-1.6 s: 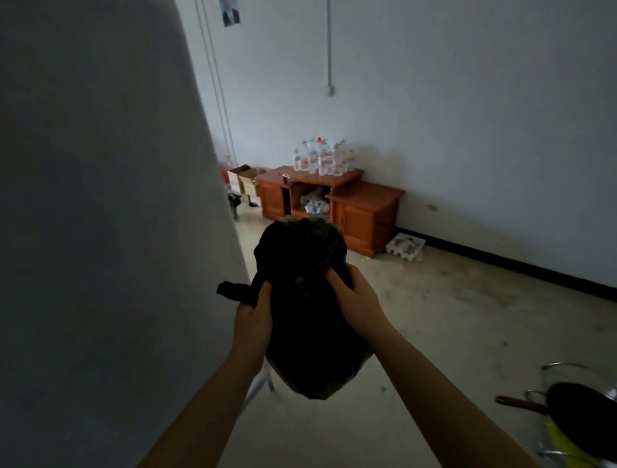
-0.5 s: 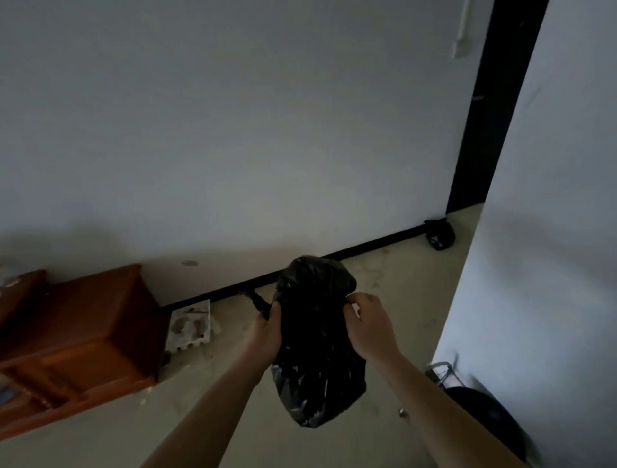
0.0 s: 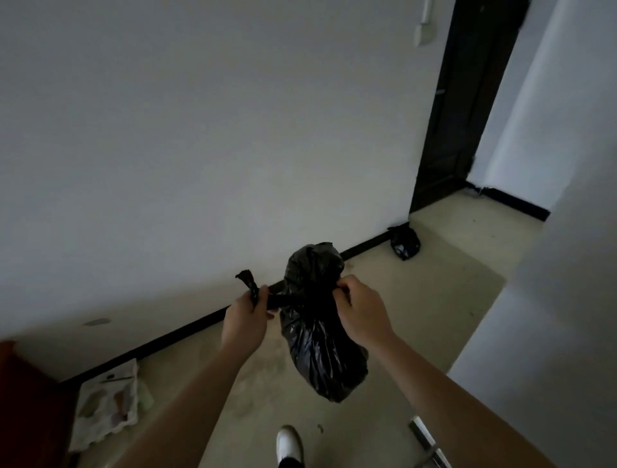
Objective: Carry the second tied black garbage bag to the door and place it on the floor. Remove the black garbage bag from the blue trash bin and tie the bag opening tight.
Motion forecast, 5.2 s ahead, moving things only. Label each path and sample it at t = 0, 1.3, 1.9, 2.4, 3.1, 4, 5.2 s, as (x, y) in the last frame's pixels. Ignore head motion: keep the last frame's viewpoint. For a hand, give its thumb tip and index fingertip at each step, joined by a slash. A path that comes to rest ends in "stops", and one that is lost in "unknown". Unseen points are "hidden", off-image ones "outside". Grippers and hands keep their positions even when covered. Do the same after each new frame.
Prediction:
black garbage bag: (320, 321) (409, 144) (402, 195) (387, 236) (408, 170) hidden hidden
left hand: (265, 286)/(274, 302) (391, 134)/(391, 138) (388, 183)/(388, 187) (377, 226)/(377, 226) (393, 153)/(389, 156) (231, 131)/(204, 123) unknown
right hand: (338, 288)/(334, 292) (419, 142)/(418, 146) (410, 192)/(409, 194) (394, 233)/(393, 234) (411, 157)/(415, 153) (264, 119)/(252, 101) unknown

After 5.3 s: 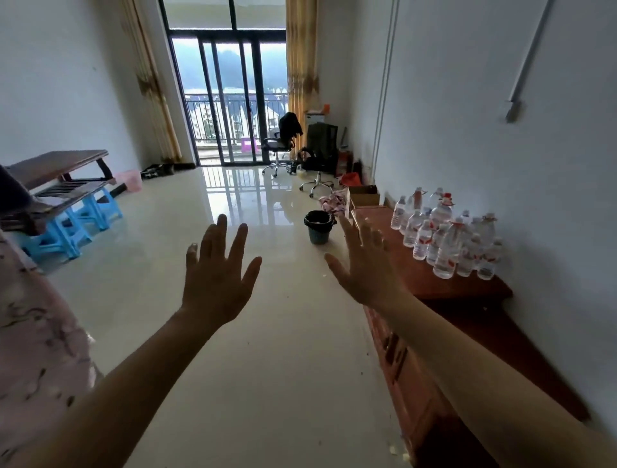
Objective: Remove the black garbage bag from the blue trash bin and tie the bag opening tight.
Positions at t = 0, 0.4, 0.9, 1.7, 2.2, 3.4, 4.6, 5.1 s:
black garbage bag: (319, 220) (319, 220) (319, 220) (319, 220) (319, 220) (319, 217) (309, 174) (293, 176)
left hand: (257, 261)/(241, 231) (282, 203)/(275, 190) (267, 161)/(261, 154) (300, 149)/(299, 143) (306, 148)/(305, 145) (306, 218)/(305, 219) (302, 168)/(301, 168) (285, 172)/(285, 172)
right hand: (328, 255)/(343, 216) (321, 206)/(335, 185) (294, 163)/(302, 151) (324, 154)/(333, 150) (325, 153)/(333, 152) (326, 222)/(327, 226) (323, 173)/(323, 174) (306, 177)/(306, 177)

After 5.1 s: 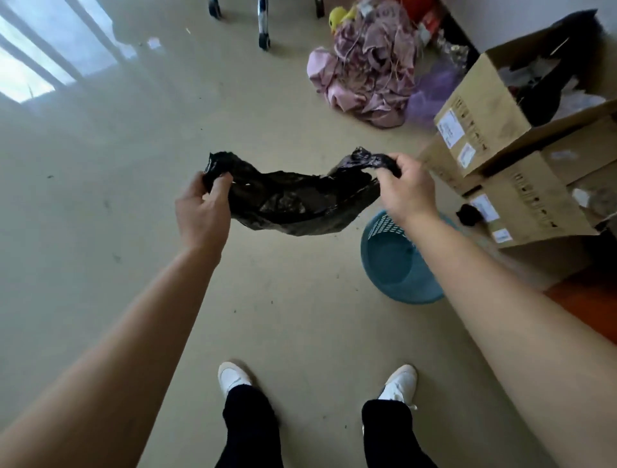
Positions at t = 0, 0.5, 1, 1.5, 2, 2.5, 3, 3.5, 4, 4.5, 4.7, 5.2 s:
black garbage bag: (297, 201) (257, 248) (277, 259) (281, 250) (281, 259) (276, 253) (282, 263) (282, 270) (283, 270) (264, 265) (261, 263) (277, 268)
left hand: (226, 173)/(230, 181) (225, 244)/(202, 227) (252, 227)/(246, 216) (248, 202)/(245, 205) (286, 231)/(272, 228) (264, 211)/(254, 215) (265, 232)/(255, 229) (274, 229)/(278, 241) (274, 233)/(278, 242) (258, 217)/(259, 229) (265, 221)/(261, 234) (270, 222)/(267, 233)
right hand: (379, 168)/(373, 167) (287, 241)/(329, 216) (299, 231)/(303, 227) (300, 213)/(301, 214) (293, 225)/(297, 235) (300, 225)/(296, 226) (300, 224)/(295, 213) (287, 250)/(288, 241) (303, 213)/(299, 215) (288, 257)/(286, 249) (291, 234)/(292, 213) (288, 244)/(285, 246)

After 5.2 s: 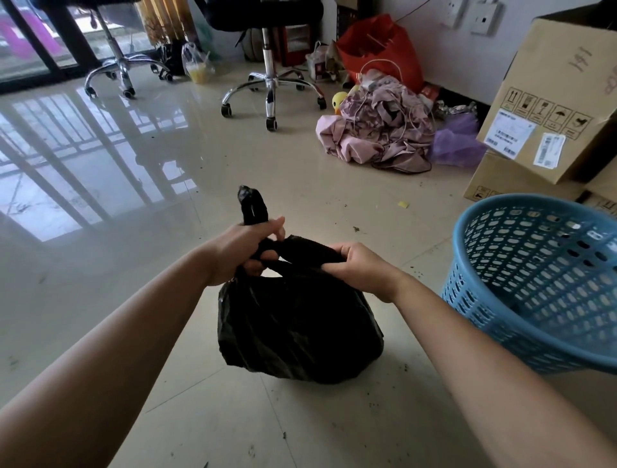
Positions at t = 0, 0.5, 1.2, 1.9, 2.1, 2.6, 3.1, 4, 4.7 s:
black garbage bag: (299, 320) (302, 309) (307, 308) (321, 313) (324, 311) (340, 270) (326, 323) (322, 329) (319, 340)
left hand: (284, 220)/(279, 241) (235, 200)/(242, 225) (265, 197)/(264, 228) (264, 267)/(270, 286) (298, 285)/(286, 279) (296, 244)/(301, 249) (287, 271)/(297, 287) (285, 277)/(288, 279) (294, 272)/(294, 284)
right hand: (318, 271)/(312, 272) (311, 261)/(308, 282) (331, 208)/(320, 209) (387, 236)/(370, 254) (347, 254)/(336, 281) (378, 235)/(371, 256) (380, 267)/(378, 294) (344, 274)/(344, 294) (320, 300)/(328, 297)

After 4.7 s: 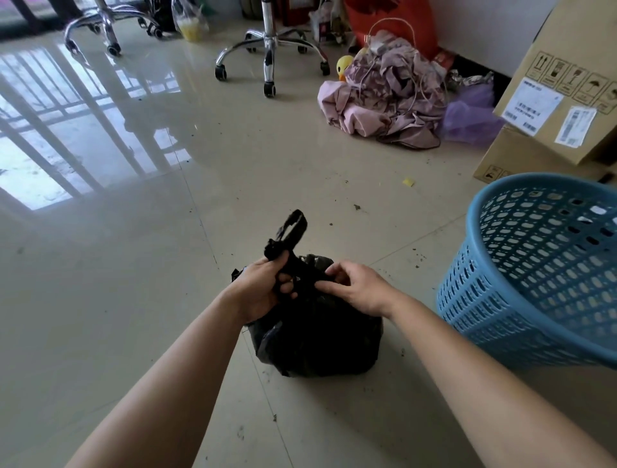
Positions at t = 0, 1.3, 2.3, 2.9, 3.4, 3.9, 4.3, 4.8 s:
black garbage bag: (314, 324) (324, 316) (315, 306) (323, 314) (321, 310) stops
left hand: (289, 252)/(289, 265) (295, 244)/(320, 250) (306, 277)/(285, 256) (284, 259)/(281, 260) (282, 252)/(270, 256) (288, 262)/(285, 260) (299, 254)/(285, 247) (305, 259)/(290, 254)
right hand: (316, 283)/(325, 279) (337, 195)/(335, 205) (330, 270)/(315, 251) (324, 283)/(322, 275) (323, 284)/(325, 274) (325, 291)/(330, 282) (320, 294)/(320, 284) (341, 246)/(337, 240)

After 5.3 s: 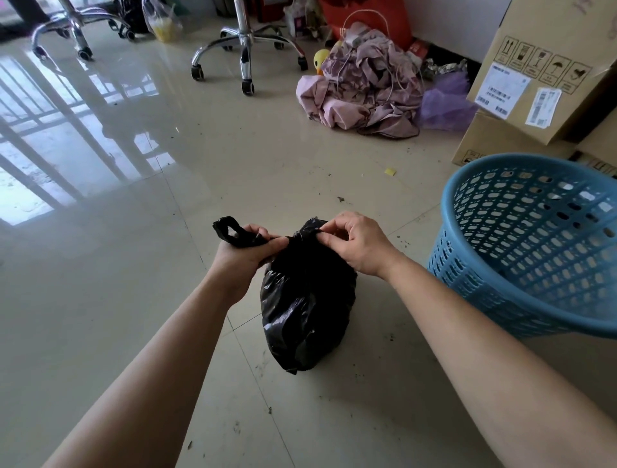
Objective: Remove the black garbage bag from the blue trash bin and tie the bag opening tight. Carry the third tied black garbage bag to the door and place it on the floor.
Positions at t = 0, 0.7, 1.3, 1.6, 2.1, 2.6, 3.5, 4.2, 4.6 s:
black garbage bag: (308, 297) (311, 293) (302, 306) (219, 45) hidden hidden hidden hidden hidden
left hand: (285, 247)/(268, 238) (275, 272)/(268, 280) (259, 314)/(270, 314) (84, 36)/(114, 56) unknown
right hand: (316, 234)/(319, 235) (334, 263)/(353, 243) (330, 280)/(346, 261) outside unknown

